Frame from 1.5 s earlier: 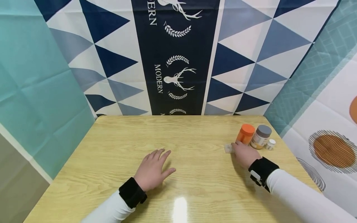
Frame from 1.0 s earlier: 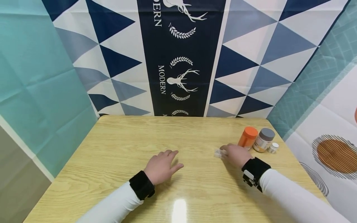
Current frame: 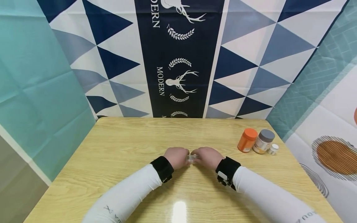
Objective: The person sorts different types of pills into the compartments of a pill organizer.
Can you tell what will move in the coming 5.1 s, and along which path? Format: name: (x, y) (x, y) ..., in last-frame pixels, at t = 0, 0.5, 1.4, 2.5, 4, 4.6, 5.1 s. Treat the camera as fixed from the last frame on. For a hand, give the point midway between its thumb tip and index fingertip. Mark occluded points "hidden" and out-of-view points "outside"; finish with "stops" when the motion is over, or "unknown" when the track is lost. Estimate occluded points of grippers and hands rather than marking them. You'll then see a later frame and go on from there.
clear plastic pill organizer: (193, 159) (193, 159) (193, 160) (194, 158) (183, 156) stops
orange pill bottle: (247, 142) (247, 142) (247, 142) (247, 142) (222, 157) (190, 171) (189, 171)
orange bottle cap: (250, 133) (250, 133) (250, 133) (250, 133) (226, 147) (192, 163) (191, 161)
left hand: (193, 161) (195, 159) (196, 153) (193, 156) (183, 164) (195, 164) (198, 163)
right hand: (198, 159) (198, 159) (198, 159) (200, 154) (228, 147) (194, 162) (192, 161)

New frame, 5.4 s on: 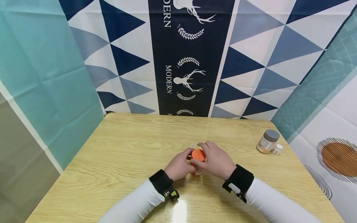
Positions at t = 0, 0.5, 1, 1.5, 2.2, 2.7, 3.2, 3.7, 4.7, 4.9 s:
orange bottle cap: (199, 155) (198, 155) (198, 155) (198, 156) (198, 158) (199, 156) (199, 155) (199, 156) (226, 157) (225, 159)
right hand: (200, 155) (200, 158) (198, 155) (202, 155) (199, 156) (201, 158) (202, 159) (201, 157) (227, 156) (227, 159)

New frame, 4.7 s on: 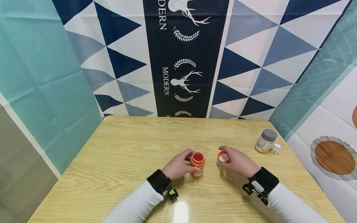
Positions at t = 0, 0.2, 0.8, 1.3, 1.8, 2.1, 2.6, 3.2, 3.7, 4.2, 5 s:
clear plastic pill organizer: (192, 149) (192, 149) (192, 149) (192, 149) (192, 149) (192, 149) (199, 149) (207, 150) stops
orange pill bottle: (197, 165) (197, 165) (198, 165) (199, 166) (190, 154) (183, 151) (182, 152) (184, 154) (183, 152) (184, 152) (187, 151)
left hand: (206, 163) (205, 163) (206, 163) (208, 165) (199, 155) (191, 154) (189, 154) (189, 155) (189, 153) (189, 152) (189, 148)
right hand: (225, 156) (225, 159) (226, 162) (225, 158) (217, 154) (208, 155) (202, 156) stops

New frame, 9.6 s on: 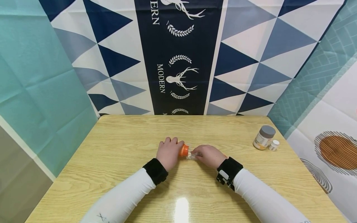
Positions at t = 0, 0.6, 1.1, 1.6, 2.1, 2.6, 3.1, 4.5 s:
clear plastic pill organizer: (193, 155) (191, 155) (189, 155) (187, 155) (186, 154) (184, 154) stops

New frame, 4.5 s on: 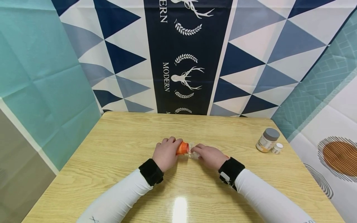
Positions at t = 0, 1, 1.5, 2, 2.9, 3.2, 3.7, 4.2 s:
clear plastic pill organizer: (194, 154) (195, 154) (208, 155) stops
orange pill bottle: (182, 149) (182, 149) (186, 151) (194, 155) (196, 161) stops
orange bottle cap: hidden hidden (223, 164) (224, 162) (219, 160) (212, 147) (199, 152) (198, 154)
left hand: (186, 148) (186, 148) (191, 152) (201, 156) (204, 159) stops
right hand: (201, 155) (202, 155) (218, 149) (226, 163) (221, 160) (216, 149) (206, 158) (202, 158)

